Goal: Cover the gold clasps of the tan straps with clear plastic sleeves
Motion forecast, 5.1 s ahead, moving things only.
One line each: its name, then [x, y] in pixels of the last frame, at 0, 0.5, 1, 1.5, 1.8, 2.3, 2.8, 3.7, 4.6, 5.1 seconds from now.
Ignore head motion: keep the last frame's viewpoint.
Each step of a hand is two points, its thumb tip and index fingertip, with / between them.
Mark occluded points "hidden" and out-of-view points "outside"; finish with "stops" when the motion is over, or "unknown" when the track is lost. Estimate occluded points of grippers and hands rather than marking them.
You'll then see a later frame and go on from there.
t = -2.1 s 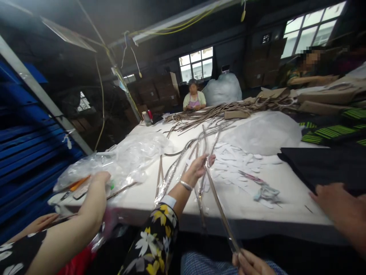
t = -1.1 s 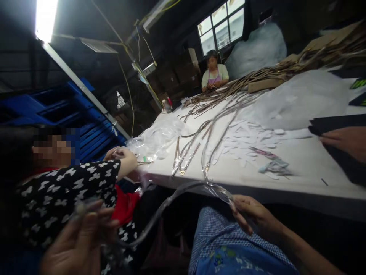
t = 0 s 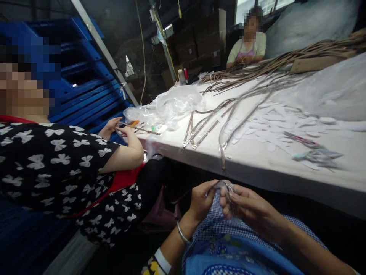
tan strap in clear plastic sleeve: [224, 187] [226, 185] [206, 187] [215, 183] [219, 174] [209, 192] [219, 165] [217, 177] [220, 182] [229, 173]
left hand: [217, 188]/[223, 185] [226, 194]/[230, 203] [191, 180]/[192, 176] [212, 192]/[219, 194] [218, 199]/[227, 209] [195, 184]/[198, 183] [216, 195]/[225, 200] [218, 197]/[225, 197] [215, 200]/[222, 216] [209, 209]/[212, 221]
right hand: [229, 193]/[221, 194] [229, 184]/[220, 177] [215, 198]/[220, 209] [218, 182]/[209, 188] [221, 174]/[210, 163] [213, 194]/[219, 206] [222, 165]/[210, 156] [224, 176]/[211, 183] [221, 191]/[214, 187] [242, 166]/[231, 161]

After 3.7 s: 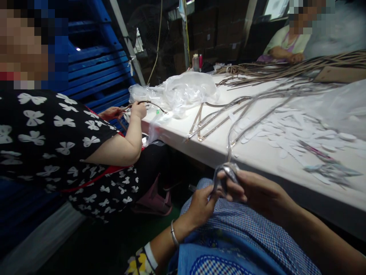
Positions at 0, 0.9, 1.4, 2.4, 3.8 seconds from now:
tan strap in clear plastic sleeve: [225, 173] [225, 179] [237, 171] [241, 170] [242, 183]
left hand: [221, 193]/[227, 194] [219, 195]/[222, 212] [207, 202]/[208, 214] [221, 206]/[226, 216] [214, 180]/[219, 174]
right hand: [239, 173]/[221, 178] [225, 188]/[217, 183] [254, 167]/[243, 159] [239, 175]/[234, 161] [260, 194]/[238, 191]

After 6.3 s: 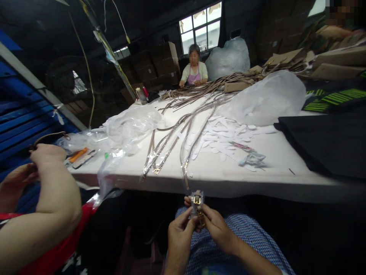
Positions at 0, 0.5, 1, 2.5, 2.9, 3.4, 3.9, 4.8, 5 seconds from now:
tan strap in clear plastic sleeve: [197, 206] [194, 201] [193, 161] [196, 148] [205, 131] [208, 119] [221, 123] [214, 149] [210, 151]
white paper strip: hidden hidden hidden [232, 131] [220, 133] [270, 113] [225, 132] [216, 166] [213, 169]
left hand: [200, 214]/[199, 206] [195, 209]/[195, 201] [191, 167]/[192, 161] [196, 154]/[197, 155] [208, 133]/[209, 136] [209, 123]/[210, 122] [223, 124]/[220, 130] [207, 155]/[212, 149] [204, 158]/[209, 153]
right hand: [198, 211]/[189, 198] [196, 204]/[186, 195] [211, 166]/[208, 162] [238, 135]/[235, 134] [224, 138]/[223, 138] [266, 116]/[260, 121] [228, 132]/[225, 134] [210, 153]/[207, 151] [210, 155]/[207, 153]

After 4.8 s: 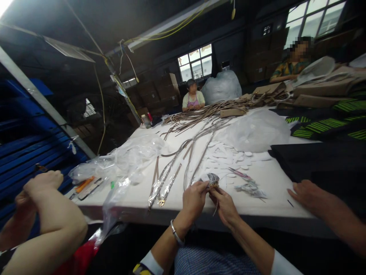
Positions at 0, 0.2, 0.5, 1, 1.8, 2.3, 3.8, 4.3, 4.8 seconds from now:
tan strap in clear plastic sleeve: [212, 183] [209, 185] [209, 190] [207, 195] [205, 194] [206, 196] [206, 194] [224, 166] hidden
white paper strip: [216, 201] [213, 204] [217, 211] [219, 218] [210, 196] [207, 196] [208, 195] hidden hidden
left hand: [206, 189]/[211, 182] [204, 191]/[208, 185] [207, 194]/[199, 176] [208, 203]/[211, 197] [208, 202]/[210, 196] [203, 196]/[206, 192] [202, 190]/[201, 185] unknown
right hand: [209, 187]/[207, 184] [209, 190]/[206, 186] [210, 192]/[207, 191] [215, 208]/[221, 202] [210, 192]/[209, 196] [209, 195]/[211, 204] [216, 204]/[210, 201] [231, 172]/[232, 168] [251, 143]/[247, 136]

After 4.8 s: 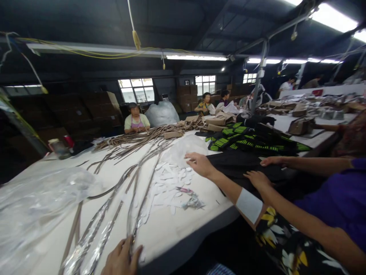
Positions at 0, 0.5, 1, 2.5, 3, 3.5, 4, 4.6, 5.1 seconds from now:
tan strap in clear plastic sleeve: [137, 176] [136, 185] [133, 186] outside outside outside outside outside outside
left hand: [137, 242]/[136, 235] [131, 228]/[133, 229] [139, 217]/[139, 216] unknown
right hand: [190, 160]/[187, 154] [143, 238]/[141, 247] [144, 257]/[145, 266] [186, 250]/[194, 266] outside outside outside outside outside

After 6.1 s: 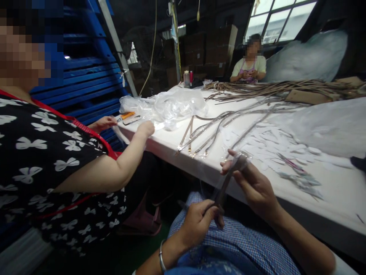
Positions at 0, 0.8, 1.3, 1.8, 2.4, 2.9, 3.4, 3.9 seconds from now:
tan strap in clear plastic sleeve: [230, 172] [216, 206] [241, 170] [219, 196] [226, 213] [248, 178] [242, 181] [247, 186]
left hand: [218, 205]/[225, 215] [209, 205]/[215, 194] [223, 208]/[225, 213] [208, 190]/[211, 208] [213, 200]/[224, 196] [229, 192]/[236, 192] [241, 200]/[244, 216] [240, 204]/[253, 216]
right hand: [233, 174]/[224, 159] [222, 203]/[219, 217] [240, 176]/[236, 157] [224, 208]/[220, 205] [236, 226]/[233, 237] [267, 186]/[247, 173] [241, 200]/[232, 184] [248, 200]/[239, 185]

